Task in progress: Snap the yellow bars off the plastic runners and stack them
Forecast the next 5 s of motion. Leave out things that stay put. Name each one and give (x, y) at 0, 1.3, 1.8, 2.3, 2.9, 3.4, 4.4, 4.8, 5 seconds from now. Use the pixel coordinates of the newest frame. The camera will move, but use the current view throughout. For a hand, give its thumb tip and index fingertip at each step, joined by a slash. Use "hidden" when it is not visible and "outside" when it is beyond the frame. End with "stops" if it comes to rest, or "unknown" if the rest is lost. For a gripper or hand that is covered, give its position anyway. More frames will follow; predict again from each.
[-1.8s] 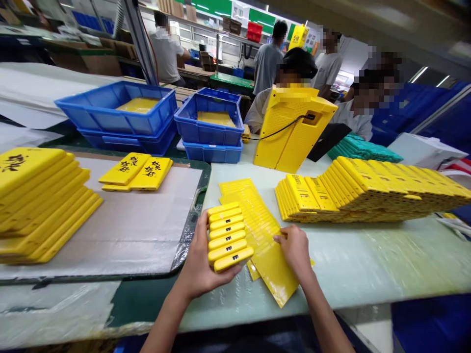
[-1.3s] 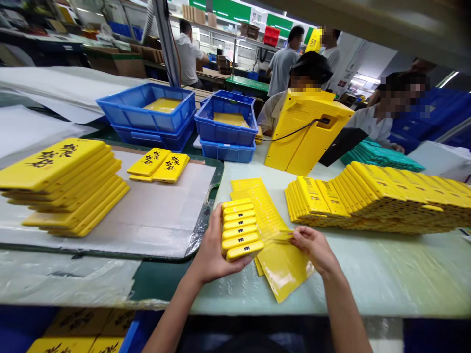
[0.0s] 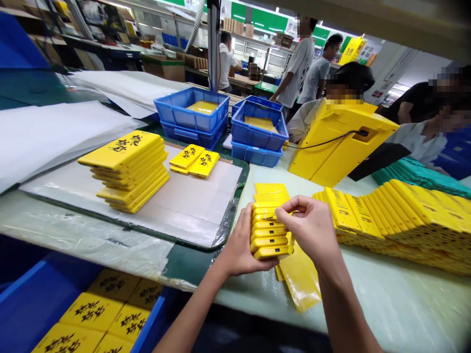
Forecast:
yellow sticker sheet: (295, 263) (295, 263) (295, 263) (295, 263) (295, 263) (295, 263) (297, 242) (302, 256) (302, 256)
right hand: (277, 212)/(280, 215) (278, 219)/(279, 219) (274, 222)/(275, 224) (294, 208)/(287, 200) (312, 239)/(306, 235) (298, 238)/(300, 239) (319, 226)/(316, 230) (283, 224)/(286, 230) (281, 225)/(283, 233)

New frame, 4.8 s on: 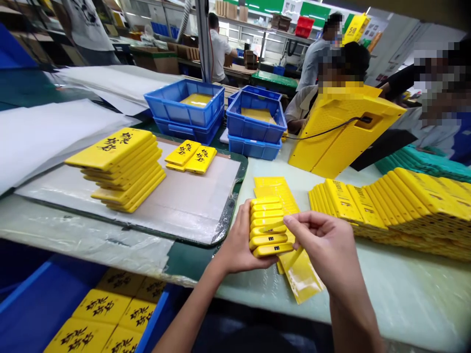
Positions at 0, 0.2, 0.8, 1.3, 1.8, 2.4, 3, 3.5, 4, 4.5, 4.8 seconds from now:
yellow sticker sheet: (291, 251) (291, 251) (291, 251) (291, 251) (291, 251) (291, 251) (291, 251) (291, 251) (291, 251) (293, 231) (288, 265)
right hand: (280, 219)/(284, 225) (278, 221)/(281, 229) (276, 226)/(279, 240) (306, 219)/(305, 205) (283, 231)/(289, 217) (275, 236)/(278, 230) (277, 227)/(285, 224) (295, 210)/(291, 218) (299, 247)/(294, 242) (298, 248)/(297, 250) (305, 239)/(308, 228)

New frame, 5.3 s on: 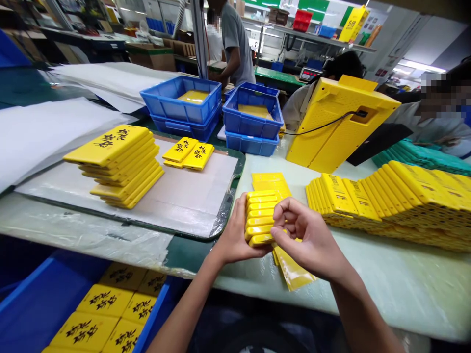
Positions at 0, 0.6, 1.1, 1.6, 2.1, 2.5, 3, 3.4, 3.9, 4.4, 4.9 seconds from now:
right hand: (270, 229)/(274, 223) (271, 234)/(274, 228) (271, 234)/(275, 228) (277, 229)/(292, 233) (271, 237)/(278, 234) (271, 235)/(278, 235) (274, 234)/(279, 235) (271, 234)/(285, 235) (271, 240)/(277, 182) (267, 237)/(275, 183) (286, 208)/(287, 211)

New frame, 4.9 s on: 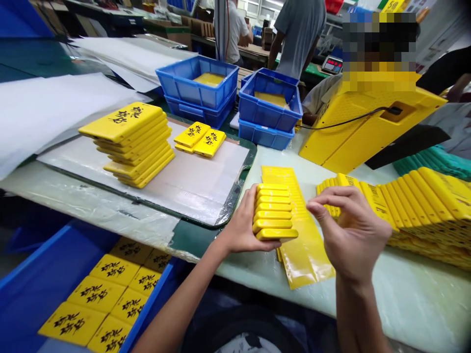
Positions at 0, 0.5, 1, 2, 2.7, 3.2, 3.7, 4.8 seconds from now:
left hand: (280, 248)/(260, 184) (280, 248)/(259, 185) (280, 248)/(259, 185) (279, 247)/(258, 185) (279, 247)/(258, 186) (279, 247)/(256, 186) (277, 247)/(255, 186) (262, 229)/(244, 188)
right hand: (300, 205)/(301, 208) (304, 193)/(305, 199) (294, 200)/(294, 204) (302, 187)/(301, 190) (274, 195)/(274, 198) (278, 186)/(280, 190) (288, 172)/(290, 178) (276, 90)/(278, 94)

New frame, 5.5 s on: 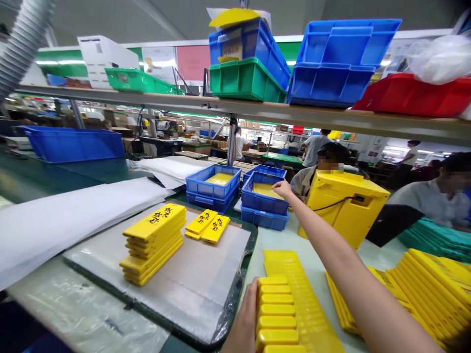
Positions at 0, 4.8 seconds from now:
bunch of yellow bars with black lettering: (208, 227) (219, 232)
right hand: (270, 187)/(272, 189) (221, 220)/(221, 226)

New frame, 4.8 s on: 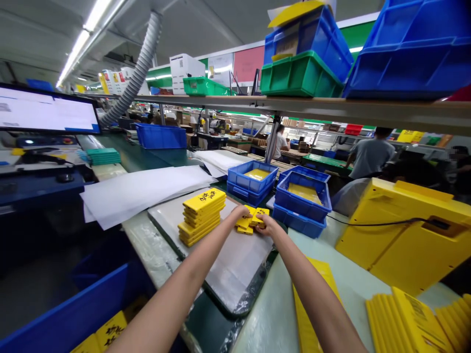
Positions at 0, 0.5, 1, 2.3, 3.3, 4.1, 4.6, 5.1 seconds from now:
bunch of yellow bars with black lettering: (252, 220) (255, 224) (259, 229) (259, 246) (255, 254) (260, 268) (263, 264) (255, 253)

